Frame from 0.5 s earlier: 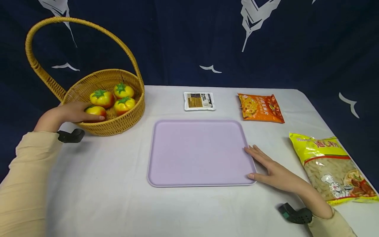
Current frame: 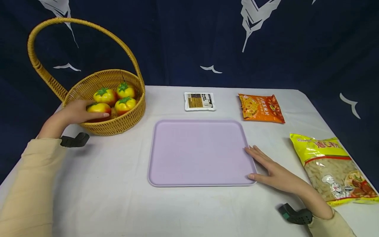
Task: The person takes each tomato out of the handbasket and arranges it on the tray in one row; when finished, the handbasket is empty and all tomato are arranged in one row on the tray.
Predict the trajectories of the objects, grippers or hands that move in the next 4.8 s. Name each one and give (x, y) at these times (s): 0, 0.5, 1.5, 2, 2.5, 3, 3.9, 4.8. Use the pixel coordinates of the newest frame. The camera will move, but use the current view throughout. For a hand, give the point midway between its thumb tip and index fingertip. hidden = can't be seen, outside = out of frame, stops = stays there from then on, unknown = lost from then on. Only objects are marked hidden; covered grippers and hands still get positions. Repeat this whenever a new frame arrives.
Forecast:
yellow-red tomato: (99, 111) (152, 95) (237, 128) stops
yellow-red tomato: (126, 106) (126, 106) (126, 106) (126, 106) (126, 106) (126, 106) (126, 106) (198, 113)
left hand: (107, 109) (160, 94) (246, 128) (243, 125) (146, 84) (123, 91) (133, 104) (204, 111)

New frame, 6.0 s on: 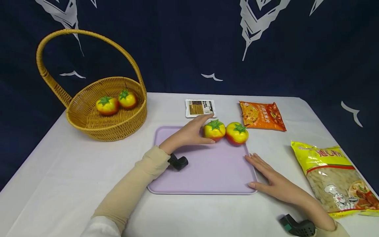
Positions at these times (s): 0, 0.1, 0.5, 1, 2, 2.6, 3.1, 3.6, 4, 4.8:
yellow-red tomato: (107, 106) (107, 106) (107, 106) (107, 106) (109, 107) (106, 96) (154, 108) (187, 129) (191, 132) (191, 133)
left hand: (217, 127) (210, 123) (139, 87) (89, 80) (116, 104) (112, 93) (159, 106) (193, 127) (198, 129) (173, 106)

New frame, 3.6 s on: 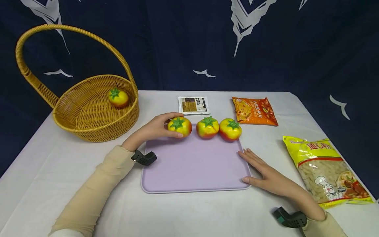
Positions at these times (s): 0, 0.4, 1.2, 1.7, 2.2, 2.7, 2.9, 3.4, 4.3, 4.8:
yellow-red tomato: (118, 98) (118, 98) (118, 98) (118, 98) (118, 98) (119, 101) (121, 102) (123, 103) (135, 103) (157, 131)
left hand: (187, 125) (192, 127) (165, 103) (106, 72) (113, 78) (124, 92) (126, 94) (130, 100) (139, 99) (163, 128)

